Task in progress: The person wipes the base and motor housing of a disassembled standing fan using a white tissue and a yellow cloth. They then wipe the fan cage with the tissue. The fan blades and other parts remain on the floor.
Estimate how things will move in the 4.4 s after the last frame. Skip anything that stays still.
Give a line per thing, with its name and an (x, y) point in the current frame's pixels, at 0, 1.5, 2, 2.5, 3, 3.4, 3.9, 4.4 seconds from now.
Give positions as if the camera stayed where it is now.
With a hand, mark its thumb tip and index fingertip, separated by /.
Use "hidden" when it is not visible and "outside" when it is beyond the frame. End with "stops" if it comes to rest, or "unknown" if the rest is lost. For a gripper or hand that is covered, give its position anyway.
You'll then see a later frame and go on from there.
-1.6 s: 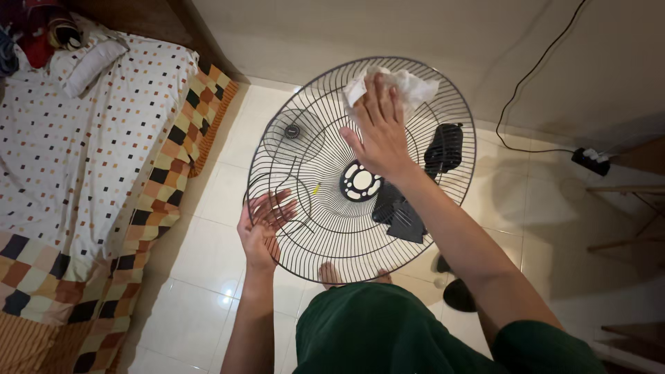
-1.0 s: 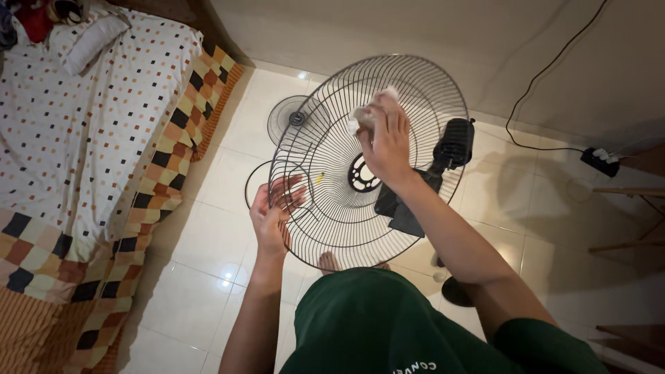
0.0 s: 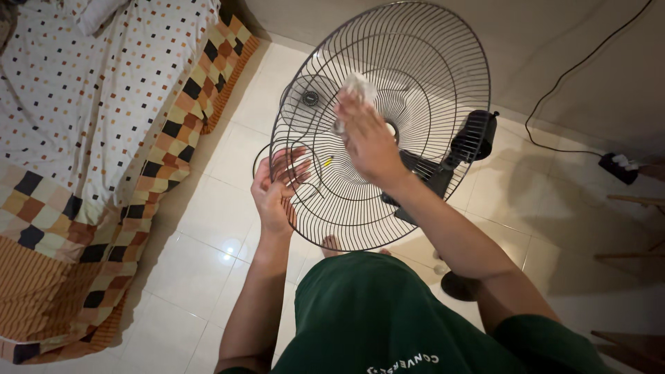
black wire fan cage with open hub: (380, 130) (356, 122) (364, 121) (369, 120) (370, 121) (351, 105) (352, 102) (360, 114)
white tissue: (355, 96) (317, 159) (391, 85) (320, 136) (378, 70) (333, 148) (398, 64) (437, 48)
left hand: (288, 190)/(287, 152) (281, 180)/(275, 151) (287, 193)/(280, 155) (290, 192)/(284, 152) (291, 191)/(284, 150) (276, 186)/(266, 145) (276, 190)/(264, 147) (281, 193)/(273, 153)
right hand: (344, 137)/(335, 112) (329, 172)/(318, 142) (376, 108)/(401, 76) (317, 152)/(320, 113) (365, 88)/(383, 55) (319, 186)/(305, 156) (384, 82)/(404, 55) (432, 61)/(440, 56)

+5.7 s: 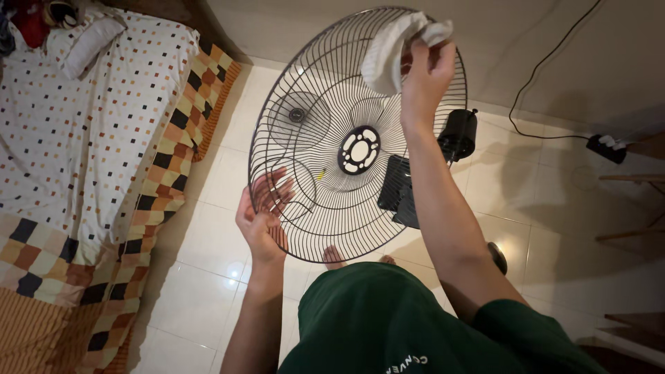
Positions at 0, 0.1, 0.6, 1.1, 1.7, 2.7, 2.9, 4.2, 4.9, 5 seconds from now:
black wire fan cage with open hub: (359, 143) (363, 146) (362, 140) (364, 142) (363, 140) (332, 119) (333, 120) (350, 136) (342, 132) (342, 135)
white tissue: (395, 50) (396, 54) (285, 135) (313, 102) (335, 98) (334, 201) (327, 210) (407, 64) (374, 189) (353, 212)
left hand: (272, 219)/(270, 176) (278, 218)/(273, 175) (285, 206)/(274, 162) (295, 200)/(281, 158) (295, 200)/(283, 154) (259, 199)/(238, 158) (264, 201)/(242, 157) (272, 213)/(255, 165) stops
right hand: (420, 42)/(420, 41) (419, 33)/(421, 36) (281, 166)/(278, 151) (294, 142)/(298, 116) (326, 132)/(326, 122) (345, 194)/(343, 188) (336, 228)/(332, 215) (419, 62)/(423, 57) (383, 200)/(384, 197) (363, 221)/(366, 215)

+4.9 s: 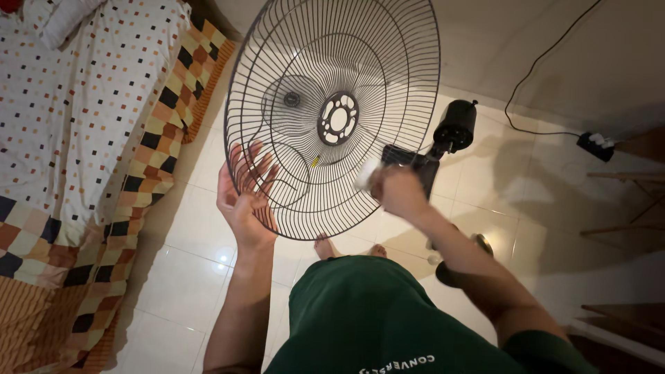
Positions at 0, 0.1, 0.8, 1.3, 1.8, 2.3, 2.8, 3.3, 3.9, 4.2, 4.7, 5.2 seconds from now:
black wire fan cage with open hub: (336, 114) (336, 118) (346, 122) (309, 116) (334, 129) (338, 134) (322, 136) (315, 148) (311, 159) (300, 159) (288, 123) (302, 118)
white tissue: (367, 175) (345, 199) (404, 45) (387, 124) (402, 33) (369, 34) (386, 58) (374, 86) (370, 146) (349, 162) (369, 153) (275, 141)
left hand: (261, 199)/(240, 150) (262, 199)/(241, 149) (267, 207)/(251, 153) (239, 206)/(216, 155) (253, 211)/(239, 156) (263, 211)/(250, 159) (256, 211)/(240, 162) (253, 203)/(259, 162) (235, 172)/(238, 160) (282, 153)/(273, 137) (252, 164)/(247, 131) (255, 164)/(268, 131)
right hand: (377, 187)/(377, 183) (355, 208)/(358, 202) (409, 45)/(415, 42) (383, 143)/(380, 132) (397, 41)/(402, 40) (374, 36)/(370, 35) (395, 78)/(393, 71) (375, 134)/(368, 95) (374, 152)/(359, 134) (347, 189)/(340, 164) (380, 159)/(376, 150) (285, 190)/(288, 147)

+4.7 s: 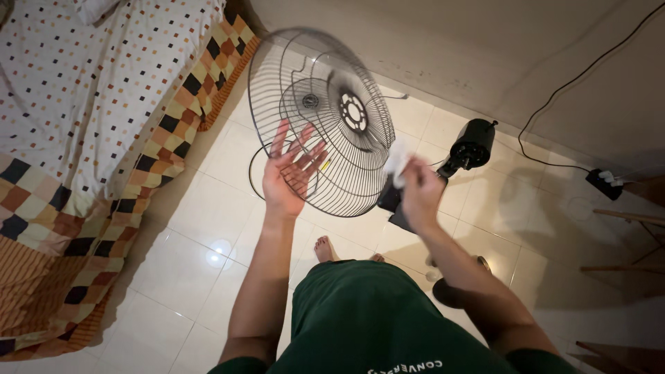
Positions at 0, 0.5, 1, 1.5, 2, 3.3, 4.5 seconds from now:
black wire fan cage with open hub: (327, 119) (340, 116) (334, 107) (340, 133) (339, 132) (326, 110) (325, 109)
white tissue: (398, 160) (314, 134) (309, 158) (304, 160) (369, 115) (356, 128) (400, 173)
left hand: (287, 154)/(286, 122) (289, 154)/(305, 125) (302, 151)/(312, 123) (293, 148)/(302, 124) (286, 152)/(297, 127) (255, 150)/(260, 119) (226, 154)/(228, 124)
right hand: (407, 167)/(405, 158) (315, 183)/(325, 142) (312, 200)/(320, 153) (315, 186)/(304, 155) (370, 133)/(363, 126) (358, 150)/(357, 134) (400, 183)/(400, 165)

